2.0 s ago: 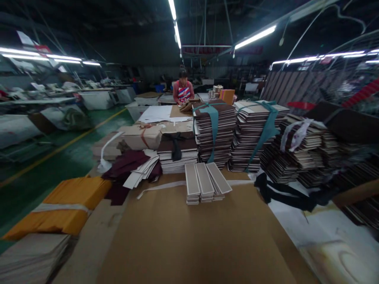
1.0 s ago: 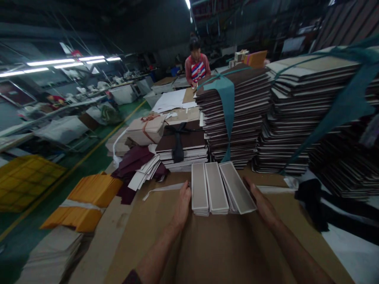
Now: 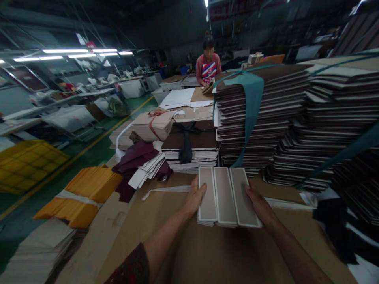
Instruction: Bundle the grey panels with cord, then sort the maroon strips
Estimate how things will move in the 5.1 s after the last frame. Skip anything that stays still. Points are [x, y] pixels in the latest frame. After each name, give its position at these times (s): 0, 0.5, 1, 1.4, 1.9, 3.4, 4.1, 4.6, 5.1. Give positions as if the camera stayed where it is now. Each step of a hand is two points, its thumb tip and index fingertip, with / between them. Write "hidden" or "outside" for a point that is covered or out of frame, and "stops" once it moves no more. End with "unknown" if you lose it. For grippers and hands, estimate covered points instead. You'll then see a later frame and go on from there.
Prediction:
white fabric cord: [182, 189] [182, 189] [182, 189] [182, 189] [182, 189] [192, 186] [213, 178] [210, 170] [214, 185]
left hand: [205, 185]/[202, 175] [206, 178]/[201, 167] [210, 179]/[203, 167] [210, 178]/[204, 170] unknown
right hand: [247, 183]/[241, 177] [246, 185]/[243, 178] [245, 185]/[243, 179] [246, 185]/[243, 179] [244, 183]/[242, 177] [290, 183]/[286, 183] [222, 180]/[222, 185] [208, 176]/[212, 185] unknown

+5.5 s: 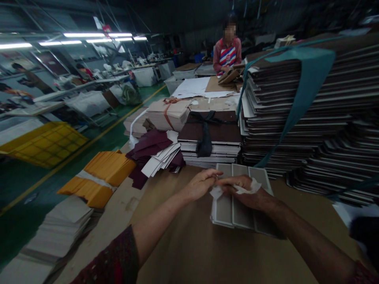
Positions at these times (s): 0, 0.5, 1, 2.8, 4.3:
left hand: [215, 183]/[223, 176] [215, 183]/[221, 176] [219, 180]/[218, 185] [226, 182]/[219, 186] [224, 184]/[222, 191]
right hand: [224, 189]/[217, 191] [226, 187]/[219, 189] [227, 184]/[223, 182] [242, 168]/[250, 188] [228, 185]/[224, 188]

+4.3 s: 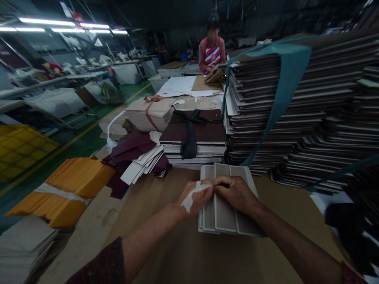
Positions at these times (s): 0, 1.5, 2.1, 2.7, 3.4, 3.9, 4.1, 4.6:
white fabric cord: [207, 186] [213, 187] [214, 191] stops
left hand: [212, 186]/[210, 193] [206, 191]/[203, 197] [209, 190]/[212, 190] [211, 190]/[211, 191] [211, 184]/[210, 190] [213, 186]/[213, 188] [213, 185]/[212, 189] [207, 186]/[209, 185]
right hand: [215, 187]/[212, 190] [212, 185]/[213, 193] [214, 188]/[213, 193] [218, 190]/[215, 192] [218, 183]/[217, 189] [219, 185]/[217, 191] [219, 185]/[217, 190] [219, 186]/[223, 194]

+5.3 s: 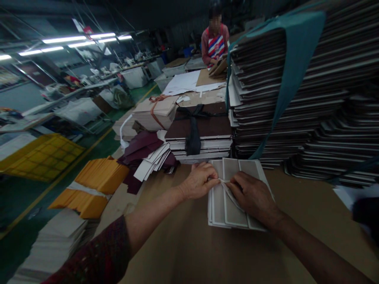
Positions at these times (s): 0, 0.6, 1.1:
left hand: [219, 181]/[214, 182] [216, 180]/[212, 182] [211, 185]/[214, 187]
right hand: [228, 182]/[234, 188] [230, 182]/[235, 190] [280, 188]/[269, 189]

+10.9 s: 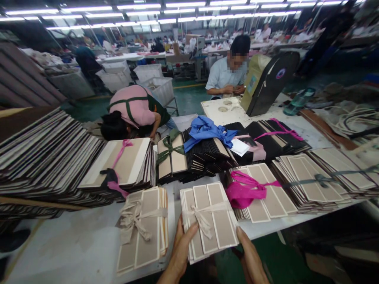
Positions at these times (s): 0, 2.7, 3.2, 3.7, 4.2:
stack of grey white-edged panels: [208, 219] [221, 205] hidden hidden hidden
white fabric cord: [200, 215] [209, 203] hidden hidden hidden
tied bundle of beige panels: [143, 229] [174, 219] [177, 217] hidden hidden
left hand: [195, 223]/[187, 209] [152, 249]/[150, 235] unknown

